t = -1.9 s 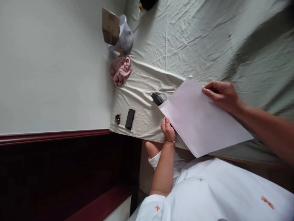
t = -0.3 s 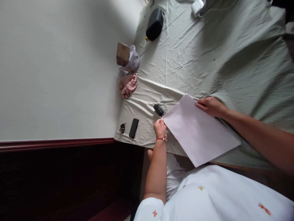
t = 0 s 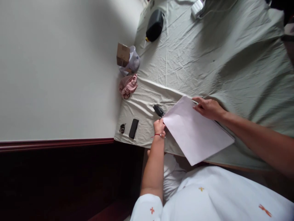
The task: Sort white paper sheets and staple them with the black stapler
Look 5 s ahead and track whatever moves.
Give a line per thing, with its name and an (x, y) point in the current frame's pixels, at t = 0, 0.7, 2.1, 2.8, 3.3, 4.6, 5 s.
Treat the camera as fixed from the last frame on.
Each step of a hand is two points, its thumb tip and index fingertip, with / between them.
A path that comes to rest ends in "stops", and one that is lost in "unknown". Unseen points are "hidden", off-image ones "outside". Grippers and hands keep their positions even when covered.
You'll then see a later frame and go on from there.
stack of white paper sheets: (197, 130) (194, 128) (191, 127) stops
left hand: (165, 117)/(162, 122) (165, 115)/(162, 117) (164, 115)/(161, 119) (164, 117)/(162, 119) (162, 118)/(161, 119) (160, 118)/(163, 110) (159, 118)/(156, 109)
right hand: (194, 107)/(192, 100) (194, 108)/(189, 107) (191, 107)/(187, 106) (192, 106)/(189, 99) (192, 107)/(187, 107) (192, 107)/(187, 103) (193, 104)/(190, 104)

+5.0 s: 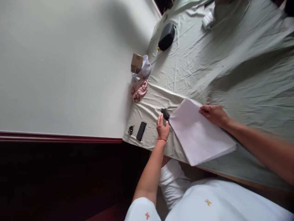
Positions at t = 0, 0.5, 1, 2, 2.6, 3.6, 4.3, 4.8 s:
left hand: (166, 122)/(164, 113) (171, 121)/(173, 129) (175, 125)/(175, 132) (172, 126)/(172, 132) (171, 127)/(172, 131) (171, 127)/(166, 128) (171, 126)/(172, 128) (170, 125)/(171, 128)
right hand: (200, 110)/(198, 110) (203, 107)/(200, 108) (200, 111)/(201, 112) (201, 110)/(202, 112) (203, 111)/(205, 112) (201, 112)/(201, 111) (200, 111)/(201, 111) (201, 111)/(204, 113)

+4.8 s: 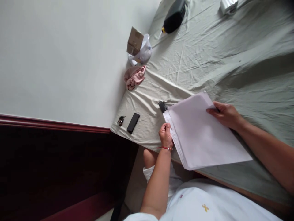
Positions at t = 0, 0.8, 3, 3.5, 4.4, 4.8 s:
stack of white paper sheets: (205, 132) (205, 130) (200, 129) stops

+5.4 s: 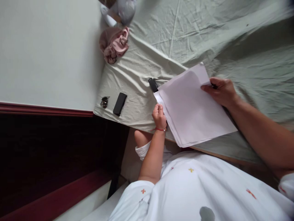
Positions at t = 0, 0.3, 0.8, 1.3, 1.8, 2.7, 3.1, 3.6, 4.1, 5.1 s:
stack of white paper sheets: (194, 107) (195, 107) (193, 106) (192, 107) (191, 109) (191, 109) (191, 111) (188, 111) (186, 108) (189, 115)
right hand: (202, 88)/(208, 90) (203, 88)/(209, 90) (203, 87)/(208, 89) (203, 85)/(204, 86) (201, 87)/(202, 88) (201, 87)/(200, 88) (201, 88)/(200, 81) (202, 82)/(201, 77) (201, 85)/(200, 91) (197, 91)/(194, 92)

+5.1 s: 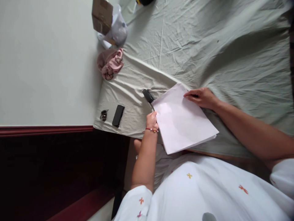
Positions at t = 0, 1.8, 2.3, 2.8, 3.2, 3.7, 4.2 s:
left hand: (159, 111)/(157, 114) (158, 113)/(157, 114) (152, 104)/(151, 105) (153, 103)/(153, 104) (151, 104)/(152, 104) (149, 102)/(147, 93) (151, 101)/(152, 95)

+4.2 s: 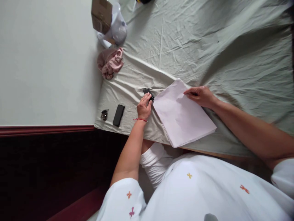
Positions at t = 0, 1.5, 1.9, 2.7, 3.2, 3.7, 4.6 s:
stack of white paper sheets: (182, 114) (187, 107) (184, 116) (185, 114) stops
left hand: (151, 100)/(153, 94) (153, 106)/(158, 111) (155, 113)/(155, 121) (160, 111)/(157, 118) (159, 111)/(156, 117) (157, 111)/(156, 114) (157, 112)/(155, 116)
right hand: (187, 96)/(183, 95) (193, 90)/(194, 89) (187, 97)/(185, 97) (187, 96)/(194, 97) (189, 91)/(191, 92) (187, 93)/(190, 93) (189, 92)/(192, 91)

